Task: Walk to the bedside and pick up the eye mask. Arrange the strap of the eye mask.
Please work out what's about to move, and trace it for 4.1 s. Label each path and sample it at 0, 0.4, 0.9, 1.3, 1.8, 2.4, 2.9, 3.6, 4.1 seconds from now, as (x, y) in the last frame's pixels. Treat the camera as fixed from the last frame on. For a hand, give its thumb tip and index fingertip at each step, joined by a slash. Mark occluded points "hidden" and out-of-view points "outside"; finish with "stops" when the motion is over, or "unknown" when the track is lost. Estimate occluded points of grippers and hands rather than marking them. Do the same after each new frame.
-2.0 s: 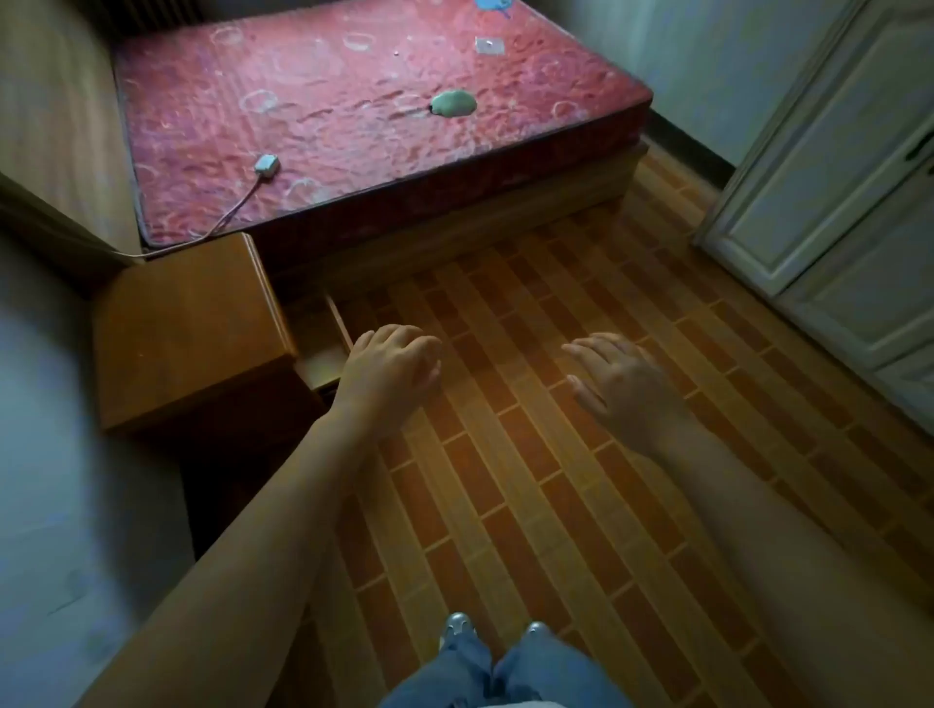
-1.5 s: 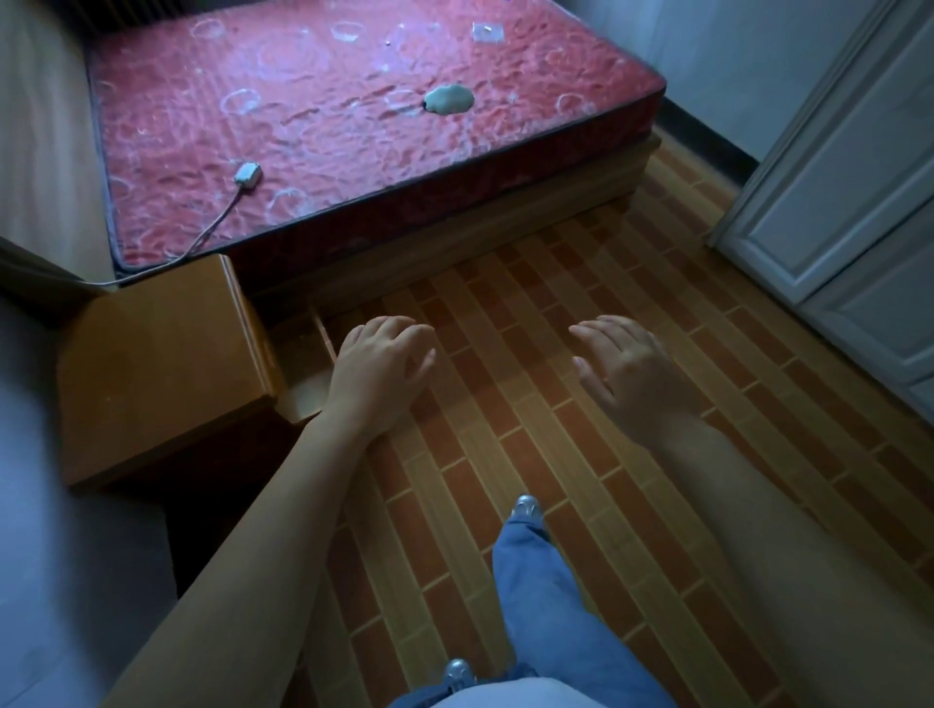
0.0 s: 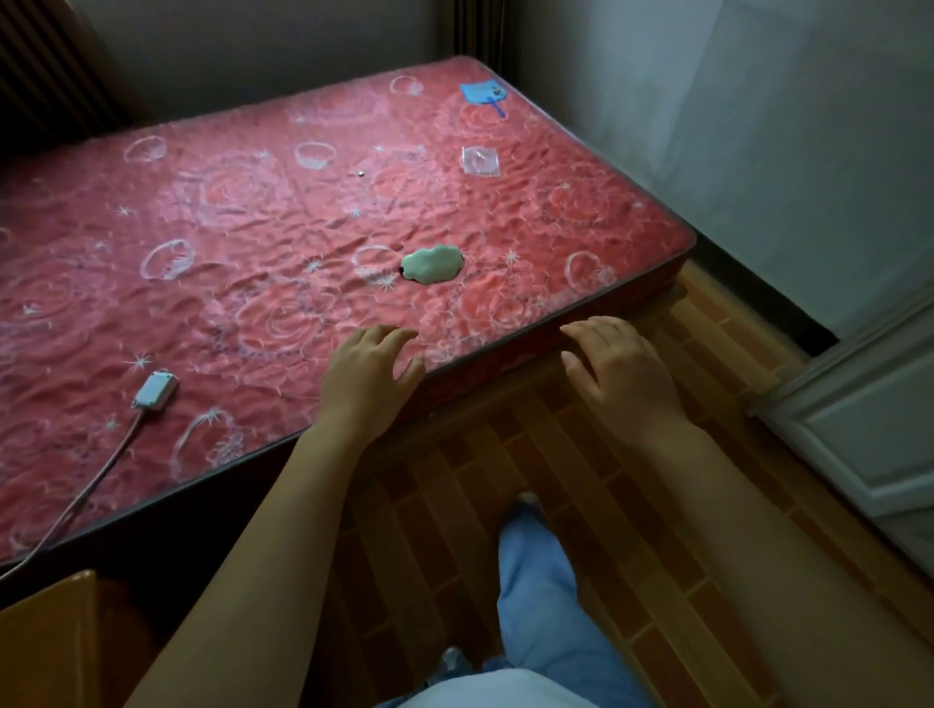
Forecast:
pale green eye mask with black strap: (433, 264) (433, 264) (433, 264) (433, 264) (433, 264) (433, 264) (442, 267) (430, 252) (436, 163)
left hand: (418, 357)/(411, 332) (433, 224)/(421, 211) (418, 188)/(400, 176) (411, 211)/(398, 200) (412, 286)/(402, 278) (423, 275)/(406, 258) (441, 262)/(417, 263) (421, 252)/(411, 249) (421, 157)/(399, 156)
right hand: (567, 354)/(567, 329) (537, 214)/(533, 199) (503, 167)/(498, 158) (490, 195)/(486, 188) (468, 277)/(466, 271) (462, 305)/(472, 284) (462, 307)/(472, 286) (460, 271)/(464, 268) (462, 154)/(461, 152)

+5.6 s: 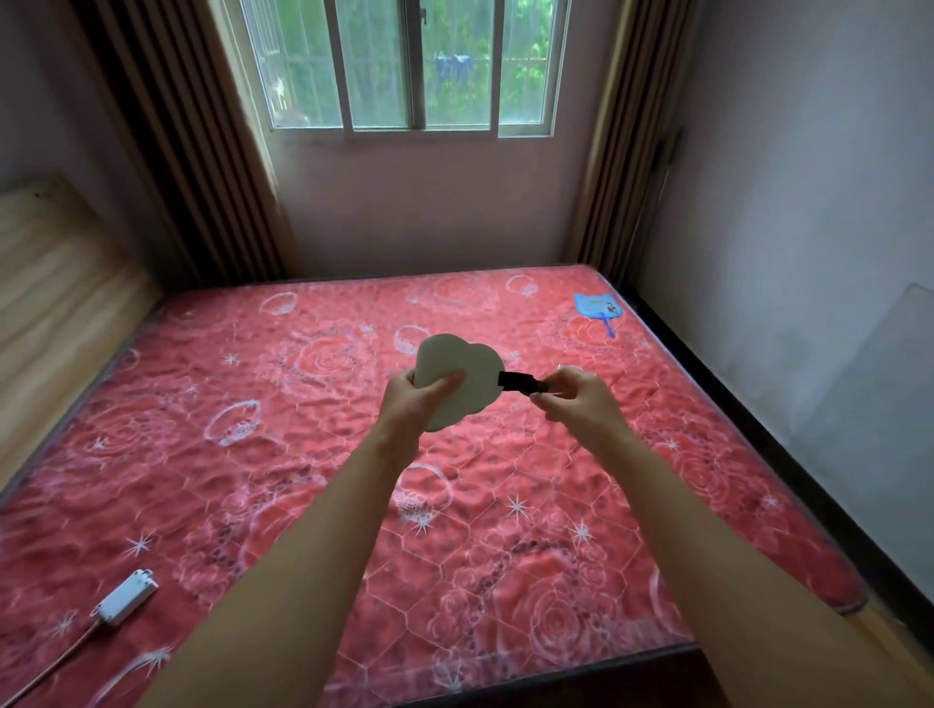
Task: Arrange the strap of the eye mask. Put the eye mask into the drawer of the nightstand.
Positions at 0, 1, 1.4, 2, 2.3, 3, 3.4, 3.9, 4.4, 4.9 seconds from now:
pale green eye mask with black strap: (458, 378) (356, 411) (327, 424) (193, 471) (87, 500) outside hidden hidden hidden outside
left hand: (464, 375)/(458, 372) (360, 407)/(351, 402) (326, 418)/(315, 414) (184, 466)/(178, 465) (78, 493)/(75, 497) outside unknown
right hand: (531, 396)/(535, 392) (452, 405)/(452, 414) (482, 396)/(481, 401) (431, 411)/(427, 417) (301, 434)/(293, 439) outside outside outside outside outside

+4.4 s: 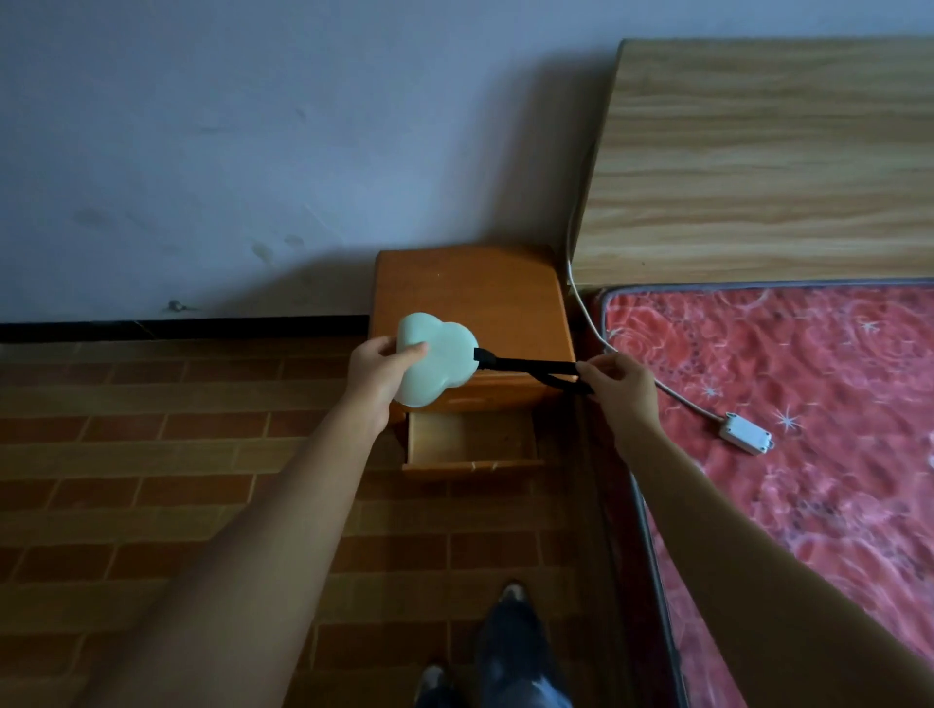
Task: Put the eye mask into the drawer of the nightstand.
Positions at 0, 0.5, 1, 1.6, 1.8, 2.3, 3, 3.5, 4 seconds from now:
pale green eye mask with black strap: (435, 358) (436, 333) (430, 404) (437, 441) (442, 443) (456, 440) stops
left hand: (426, 342)/(409, 339) (426, 323)/(409, 326) (422, 396)/(411, 393) (432, 433)/(421, 427) (435, 434)/(422, 427) (450, 432)/(438, 428) (444, 427)/(441, 425) (432, 425)/(432, 421) (434, 436)/(434, 424)
right hand: (578, 363)/(581, 367) (554, 340)/(556, 343) (516, 407)/(516, 410) (501, 447)/(498, 445) (500, 458)/(501, 450) (494, 459)/(499, 444) stops

